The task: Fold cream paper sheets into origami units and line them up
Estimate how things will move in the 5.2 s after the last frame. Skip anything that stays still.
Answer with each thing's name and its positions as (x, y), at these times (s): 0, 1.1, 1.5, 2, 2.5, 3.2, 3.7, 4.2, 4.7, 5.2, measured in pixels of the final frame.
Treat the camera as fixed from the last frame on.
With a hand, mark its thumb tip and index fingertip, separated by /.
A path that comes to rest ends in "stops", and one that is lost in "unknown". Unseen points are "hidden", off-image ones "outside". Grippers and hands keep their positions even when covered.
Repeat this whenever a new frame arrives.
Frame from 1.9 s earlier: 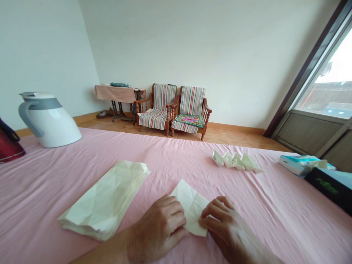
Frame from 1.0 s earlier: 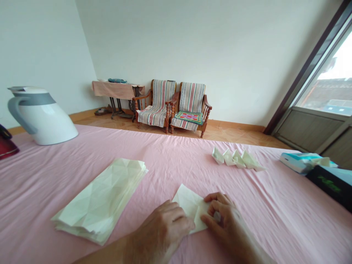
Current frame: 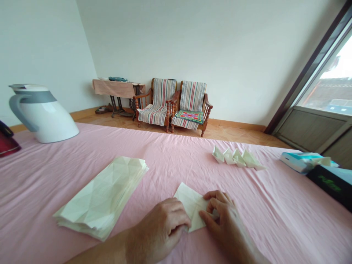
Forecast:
partly folded cream paper sheet: (191, 207) (194, 207) (196, 208) (196, 207) (194, 213) (197, 213) stops
left hand: (181, 225)/(190, 234) (191, 231)/(198, 238) (181, 231)/(194, 234) (185, 220)/(183, 227) (195, 236)/(192, 244) (192, 237)/(194, 239) (189, 236)/(192, 238) (191, 236)/(192, 238) (194, 241)/(195, 229) (192, 235)/(193, 226)
right hand: (205, 211)/(209, 219) (214, 209)/(207, 205) (211, 234)/(197, 226) (212, 232)/(199, 225) (205, 239)/(200, 247) (210, 253)/(195, 239) (210, 246)/(200, 246) (217, 249)/(201, 244) outside/(194, 238) (208, 253)/(196, 245)

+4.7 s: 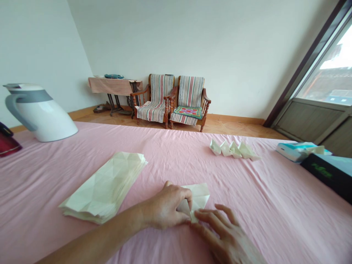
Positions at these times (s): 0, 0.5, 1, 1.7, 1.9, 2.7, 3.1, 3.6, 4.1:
left hand: (190, 225)/(191, 214) (188, 220)/(189, 212) (183, 208)/(181, 205) (186, 214)/(184, 222) (182, 225)/(188, 225) (185, 224)/(191, 228) (189, 215)/(193, 214) (183, 208)/(180, 208) (184, 207)/(180, 208)
right hand: (200, 247)/(190, 221) (202, 234)/(191, 228) (204, 233)/(193, 229) (203, 232)/(192, 229) (199, 238)/(190, 231) (210, 228)/(195, 231) (210, 229)/(194, 232) (208, 229)/(194, 231) (210, 227)/(194, 228)

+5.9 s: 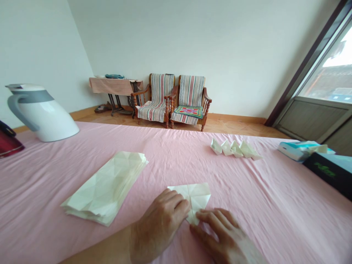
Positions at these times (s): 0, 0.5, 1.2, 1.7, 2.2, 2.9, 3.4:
left hand: (186, 213)/(185, 222) (190, 230)/(192, 230) (191, 235)/(196, 228) (193, 236)/(198, 228) (193, 234)/(197, 229) (193, 238)/(197, 232) (194, 235)/(196, 230)
right hand: (204, 234)/(191, 227) (204, 231)/(191, 230) (207, 206)/(200, 199) (199, 202)/(203, 206) (197, 200)/(202, 206) (197, 201)/(198, 203) (197, 202)/(198, 202)

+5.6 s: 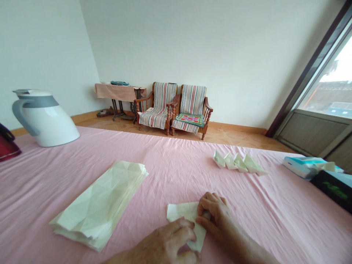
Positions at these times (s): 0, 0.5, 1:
right hand: (199, 217)/(202, 223) (218, 220)/(204, 214) outside/(201, 252)

